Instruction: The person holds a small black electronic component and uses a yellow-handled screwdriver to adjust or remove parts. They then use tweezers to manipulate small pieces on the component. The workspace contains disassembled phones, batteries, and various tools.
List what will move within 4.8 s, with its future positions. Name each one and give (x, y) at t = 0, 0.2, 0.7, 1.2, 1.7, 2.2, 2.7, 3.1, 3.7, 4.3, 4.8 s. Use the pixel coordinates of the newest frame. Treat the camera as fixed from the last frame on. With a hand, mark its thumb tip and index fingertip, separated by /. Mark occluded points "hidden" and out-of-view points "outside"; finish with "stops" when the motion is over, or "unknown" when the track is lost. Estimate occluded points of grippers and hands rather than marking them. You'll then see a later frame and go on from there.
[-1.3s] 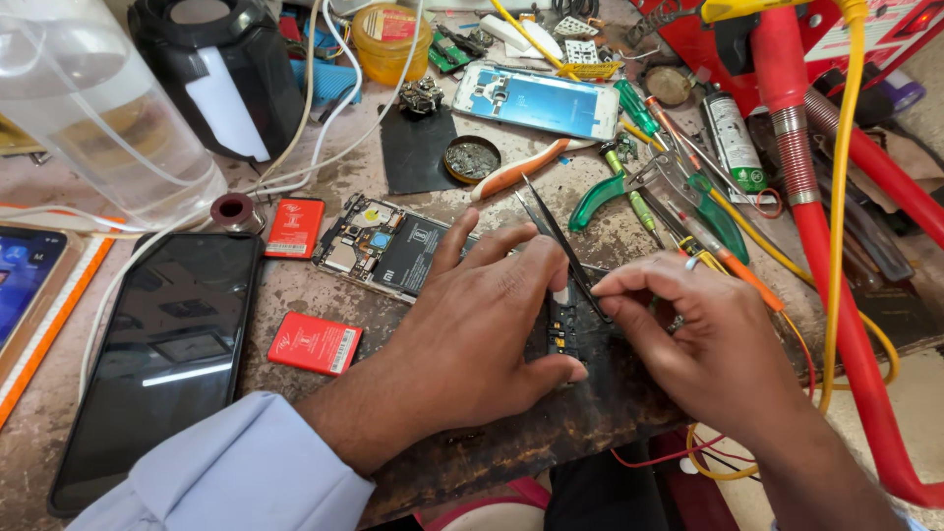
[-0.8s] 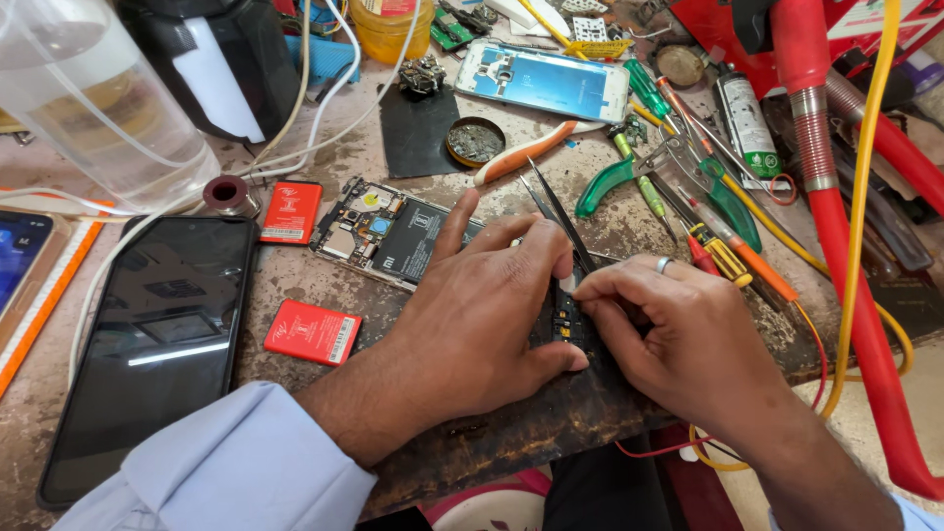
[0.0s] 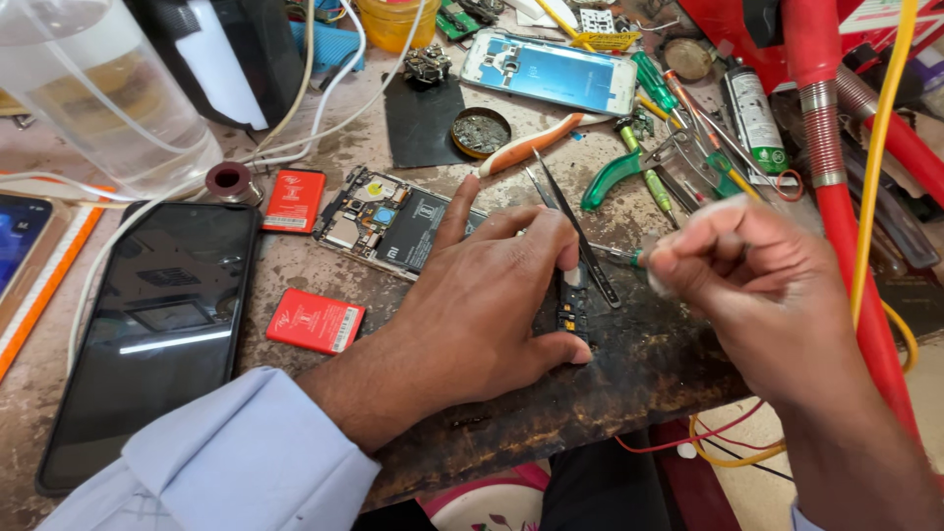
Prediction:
small white cotton wad: (659, 282) (630, 292) hidden hidden hidden hidden hidden hidden hidden hidden hidden
right hand: (654, 257)/(665, 248) (653, 289)/(636, 267) (598, 300)/(592, 282) (595, 293)/(587, 277) (589, 292)/(585, 282) (593, 289)/(584, 277) (597, 290)/(583, 281) (598, 289)/(583, 281) (592, 293)/(577, 285) (590, 294)/(579, 285) (611, 301)/(607, 278)

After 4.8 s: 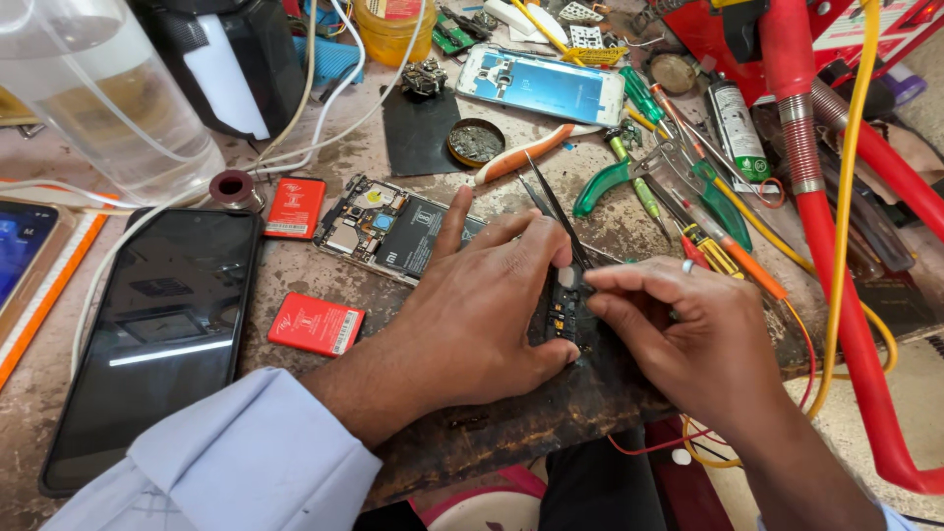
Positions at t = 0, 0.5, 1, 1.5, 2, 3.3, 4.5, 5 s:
small black phone speaker module: (565, 307) (562, 303) (571, 265) (582, 265) (605, 262) (598, 258) stops
small white cotton wad: hidden hidden (640, 264) (614, 269) hidden (624, 267) (634, 247) (618, 255)
left hand: (567, 358)/(557, 257) (561, 356)/(580, 241) (586, 285)/(610, 206) (590, 278)/(615, 196) (610, 317)/(627, 183) (600, 310)/(628, 181) (594, 296)/(614, 195) (598, 294)/(617, 175)
right hand: (601, 302)/(598, 280) (614, 301)/(615, 283) (644, 292)/(658, 246) (634, 285)/(642, 261) (629, 279)/(649, 259) (640, 282)/(649, 258) (644, 263)/(653, 232) (629, 274)/(641, 248)

